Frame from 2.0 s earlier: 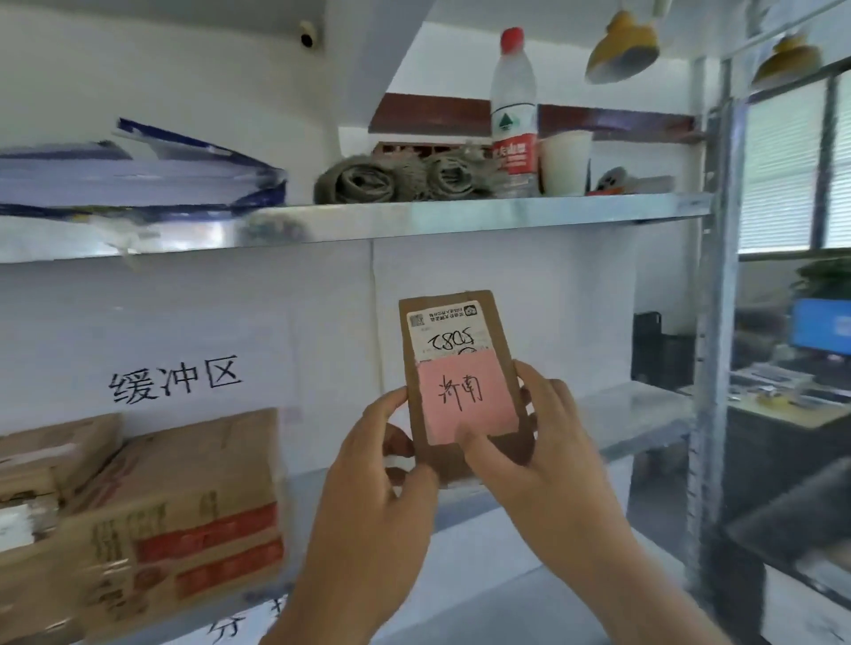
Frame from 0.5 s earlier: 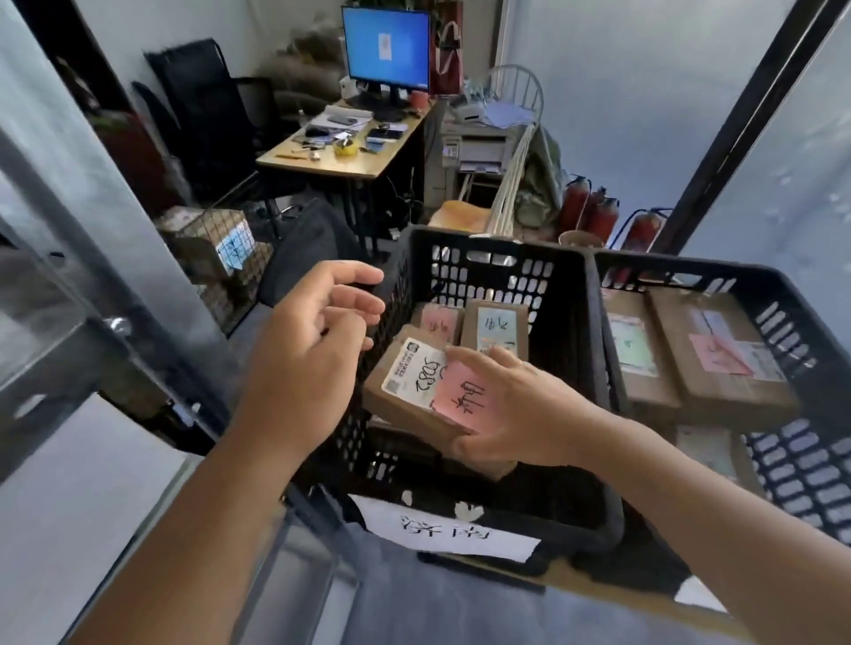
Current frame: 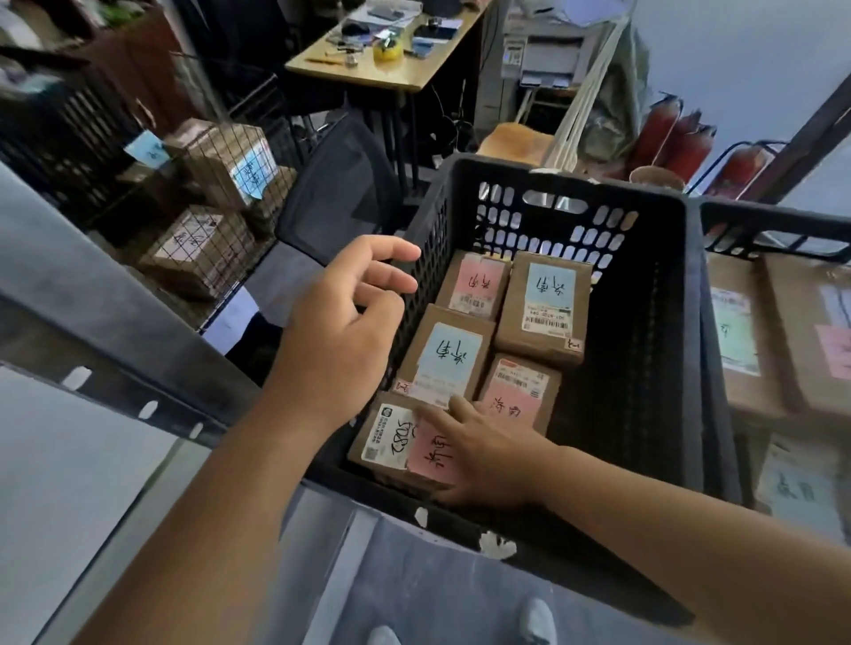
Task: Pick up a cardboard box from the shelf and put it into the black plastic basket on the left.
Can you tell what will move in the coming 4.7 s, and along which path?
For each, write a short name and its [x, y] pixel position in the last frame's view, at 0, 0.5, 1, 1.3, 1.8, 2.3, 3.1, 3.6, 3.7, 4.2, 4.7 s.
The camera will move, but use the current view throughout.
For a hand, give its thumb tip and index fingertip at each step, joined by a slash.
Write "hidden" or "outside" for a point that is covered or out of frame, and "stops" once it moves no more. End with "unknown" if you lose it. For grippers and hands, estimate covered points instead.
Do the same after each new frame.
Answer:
small cardboard box marked 5082 with pink note: [419, 446] [424, 444] [423, 454] [423, 465] [423, 466] [439, 461] [439, 461] hidden hidden hidden hidden
left hand: [383, 296]/[417, 255] [373, 316]/[405, 280] [395, 326]/[426, 295] [404, 329]/[432, 298] [392, 325]/[415, 294] [437, 337]/[447, 291] unknown
right hand: [429, 498]/[414, 398] [440, 479]/[423, 407] [429, 492]/[425, 424] [444, 480]/[426, 434] [481, 478]/[429, 443] [476, 467]/[436, 393] unknown

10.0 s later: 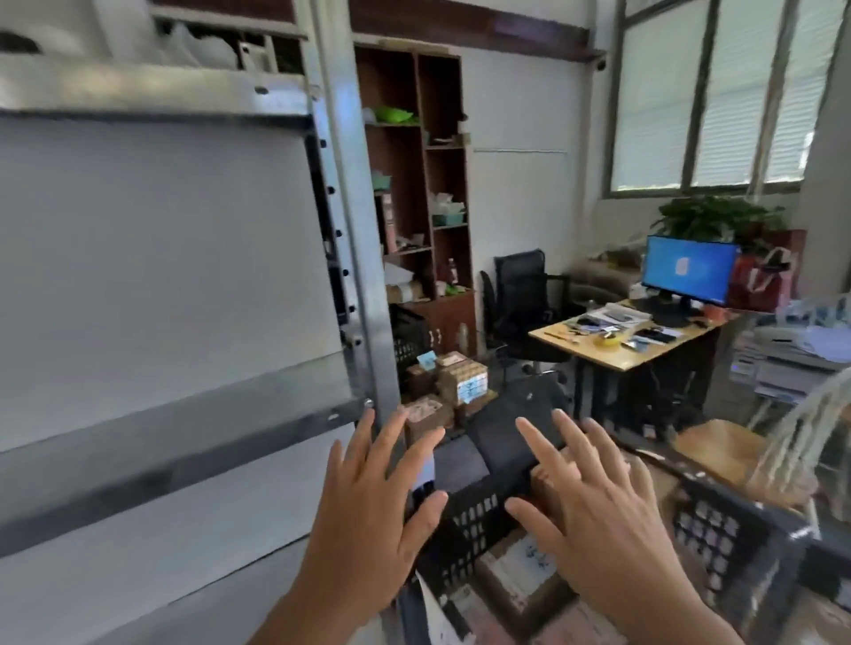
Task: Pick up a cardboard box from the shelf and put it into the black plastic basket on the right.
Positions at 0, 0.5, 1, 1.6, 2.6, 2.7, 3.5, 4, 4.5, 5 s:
right hand: [510, 504]/[528, 416] outside unknown

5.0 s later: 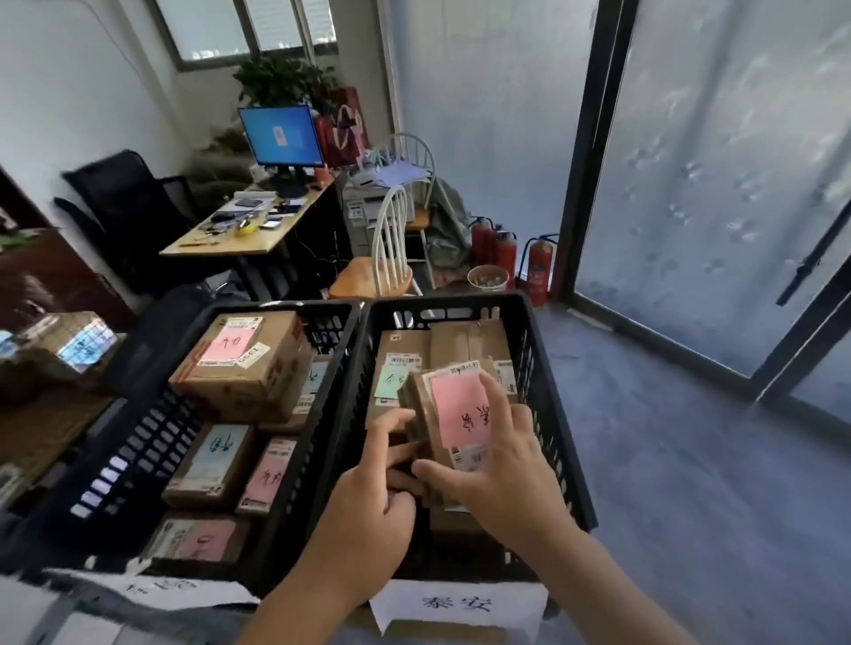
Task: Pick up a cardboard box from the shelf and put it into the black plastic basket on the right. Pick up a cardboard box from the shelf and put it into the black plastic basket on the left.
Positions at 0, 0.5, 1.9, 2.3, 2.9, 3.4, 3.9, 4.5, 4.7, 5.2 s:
small cardboard box with printed Chinese text and pink note: [459, 423] [396, 473] [381, 495] stops
left hand: [396, 488]/[422, 417] [316, 413]/[329, 367] [308, 420]/[320, 386] [324, 411]/[337, 382] [269, 349]/[258, 304] unknown
right hand: [417, 469]/[484, 367] [361, 496]/[407, 445] [363, 508]/[420, 446] [371, 504]/[421, 444] [305, 379]/[319, 299] outside unknown

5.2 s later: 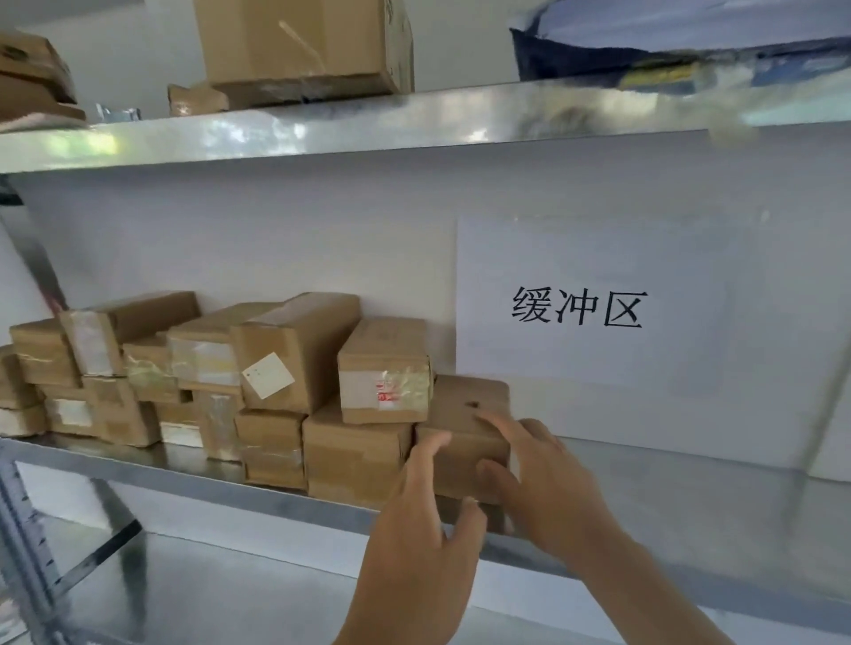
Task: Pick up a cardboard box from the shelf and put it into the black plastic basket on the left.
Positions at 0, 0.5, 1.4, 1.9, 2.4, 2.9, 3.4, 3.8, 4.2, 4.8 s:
small plain cardboard box with pink note: [463, 439] [492, 447] outside hidden hidden hidden hidden hidden outside outside
left hand: [478, 484]/[454, 430] [504, 443]/[462, 417] outside unknown
right hand: [484, 455]/[479, 406] [523, 431]/[514, 432] unknown

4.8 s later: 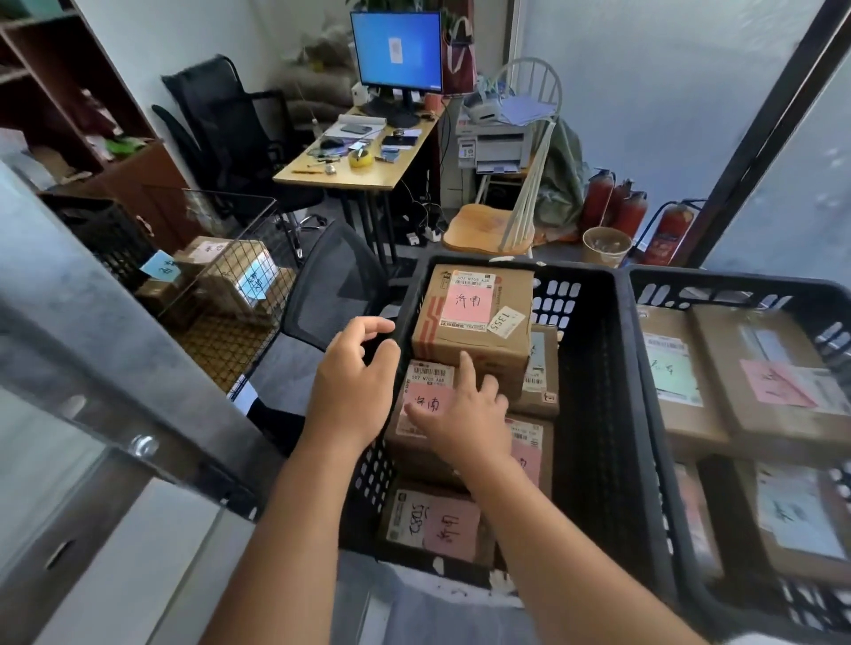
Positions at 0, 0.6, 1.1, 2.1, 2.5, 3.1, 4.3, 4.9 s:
small plain cardboard box with pink note: [432, 410] [443, 434] stops
left hand: [389, 340]/[397, 323] [489, 554]/[469, 489] unknown
right hand: [408, 399]/[470, 348] [523, 484]/[519, 308] unknown

